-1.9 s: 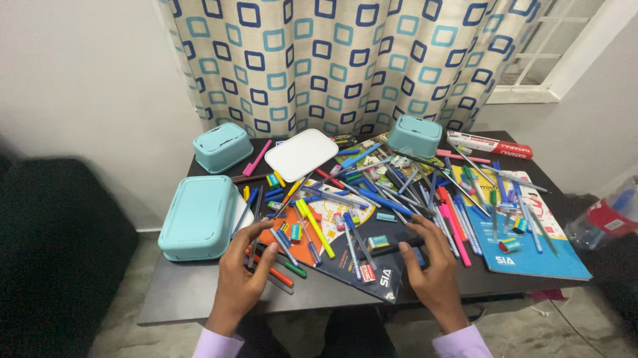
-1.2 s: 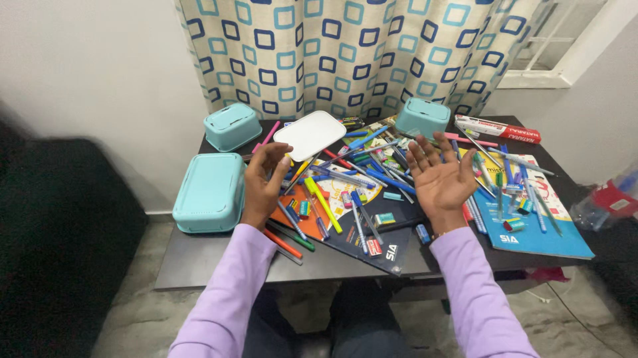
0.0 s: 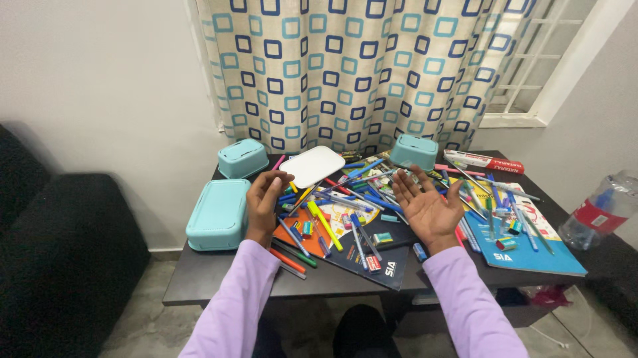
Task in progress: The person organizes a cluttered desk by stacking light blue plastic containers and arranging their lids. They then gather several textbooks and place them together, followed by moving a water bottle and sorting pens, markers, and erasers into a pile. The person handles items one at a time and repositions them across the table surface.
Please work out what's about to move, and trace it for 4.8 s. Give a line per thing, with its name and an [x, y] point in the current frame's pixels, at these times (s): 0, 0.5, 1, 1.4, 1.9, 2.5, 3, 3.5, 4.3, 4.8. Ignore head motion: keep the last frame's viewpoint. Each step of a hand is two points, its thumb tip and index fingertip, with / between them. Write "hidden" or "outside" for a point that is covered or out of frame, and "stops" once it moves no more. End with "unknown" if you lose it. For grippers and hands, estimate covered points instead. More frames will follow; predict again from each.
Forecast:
large light blue container: [217, 215] [217, 215] [217, 215] [217, 215] [217, 215] [217, 215] [217, 215] [217, 215] [217, 215] [229, 205]
left hand: [277, 180]/[284, 174] [275, 179]/[286, 175] [277, 178]/[287, 174] [276, 178]/[287, 174] [304, 181]/[306, 176] [391, 221]/[397, 197] [374, 217]/[375, 193] [340, 220]/[335, 196] [246, 207]/[210, 185] [249, 218]/[219, 199]
right hand: [465, 180]/[413, 167] [468, 180]/[413, 167] [469, 180]/[416, 165] [468, 177]/[418, 163] [434, 211]/[430, 197] [594, 230]/outside [573, 229]/[617, 223] [580, 230]/outside [341, 244]/[355, 198] [275, 270]/[271, 223]

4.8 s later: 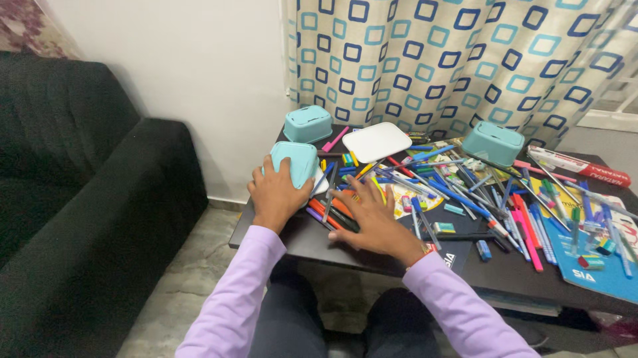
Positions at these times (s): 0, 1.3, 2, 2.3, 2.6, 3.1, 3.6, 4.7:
large light blue container: [293, 167] [264, 162] [353, 175] [366, 183] [332, 172] [272, 174] [276, 180] [281, 180]
left hand: [310, 183]/[285, 159] [242, 171]/[251, 160] [315, 171]/[344, 172] [326, 170]/[326, 162] [309, 167]/[303, 156] [249, 175]/[242, 167] [251, 179]/[246, 173] [253, 177]/[252, 171]
right hand: [330, 238]/[333, 192] [319, 210]/[326, 184] [381, 182]/[386, 167] [392, 189]/[394, 173] [368, 184]/[370, 167] [329, 172]/[329, 162] [313, 174]/[324, 166] [323, 167]/[328, 159]

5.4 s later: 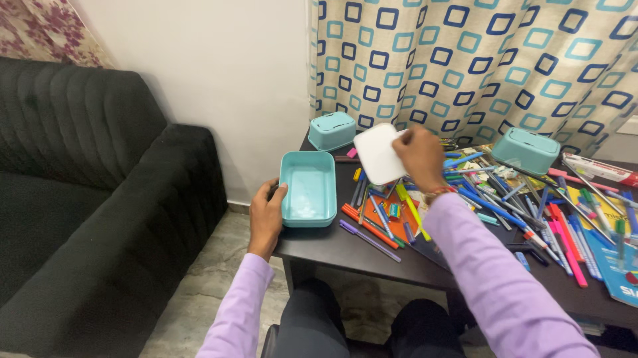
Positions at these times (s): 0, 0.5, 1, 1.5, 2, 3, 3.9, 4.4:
large light blue container: [307, 189] [309, 187] [317, 181] [329, 186] stops
large white lid: [408, 149] [408, 149] [408, 149] [408, 149] [410, 146] [404, 148] [355, 145] [317, 174]
small white lid: [381, 153] [459, 192] [498, 194] [518, 182] [530, 177] [534, 180] [523, 184] [511, 187]
left hand: [283, 186]/[279, 179] [296, 187]/[279, 173] [300, 178]/[286, 171] [357, 159]/[339, 136] [412, 162]/[396, 132] [405, 173]/[390, 129] [373, 168]/[328, 131] [346, 186]/[303, 172]
right hand: [397, 142]/[404, 140] [478, 181]/[479, 182] [506, 191]/[506, 186] [510, 189]/[529, 180] [509, 189]/[527, 179] stops

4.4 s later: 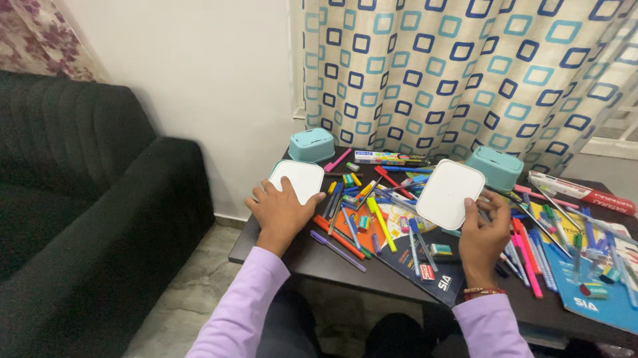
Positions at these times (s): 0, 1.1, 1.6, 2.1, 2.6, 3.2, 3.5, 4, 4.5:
large white lid: [294, 185] [285, 173] [287, 185] [292, 187] [295, 189] [291, 192] stops
left hand: [321, 196]/[281, 183] [311, 194]/[294, 162] [320, 211]/[294, 182] [318, 210]/[300, 182] [322, 212]/[304, 184] [325, 216]/[297, 179] [333, 198]/[302, 160] [324, 164]/[310, 142] [311, 160]/[299, 136]

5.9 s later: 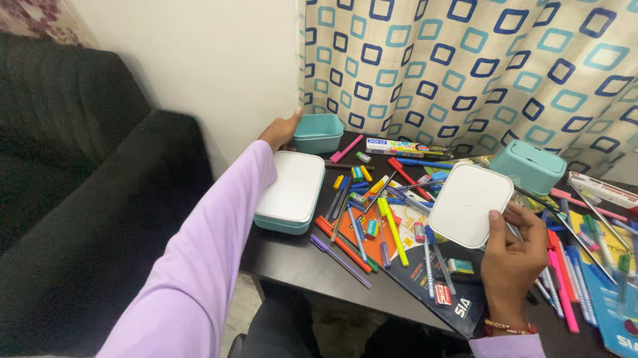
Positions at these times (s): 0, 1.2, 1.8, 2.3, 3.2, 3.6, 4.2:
small white lid: [471, 205] [467, 207] [447, 175] [348, 111] [318, 123] stops
left hand: [299, 108]/[294, 134] [475, 260]/[456, 189] [440, 221]/[443, 160] [343, 140]/[345, 98] [316, 141]/[313, 107] stops
right hand: [495, 215]/[513, 206] [486, 219]/[499, 215] [483, 223]/[488, 217] stops

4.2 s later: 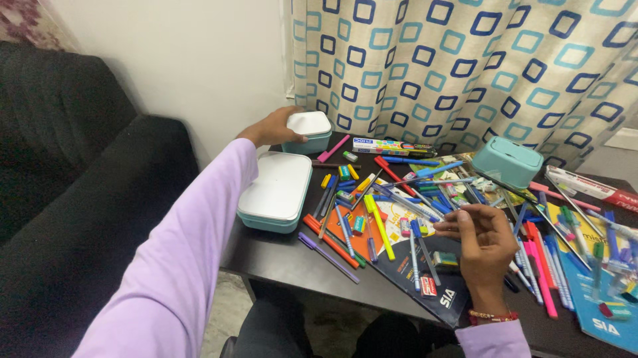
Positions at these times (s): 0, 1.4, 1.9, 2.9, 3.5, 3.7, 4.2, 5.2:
small white lid: [305, 123] [317, 119] stops
left hand: [305, 142]/[300, 110] outside/[618, 34] outside/[597, 78] outside [464, 234]/[446, 152] [417, 209]/[409, 163] [401, 183]/[400, 157] [397, 174]/[393, 156]
right hand: [464, 213]/[463, 208] [464, 216]/[456, 215] [458, 232]/[443, 239] [467, 214]/[472, 207] [463, 221]/[464, 214] [461, 217]/[461, 210] [485, 210]/[491, 205] [520, 173]/[548, 141]

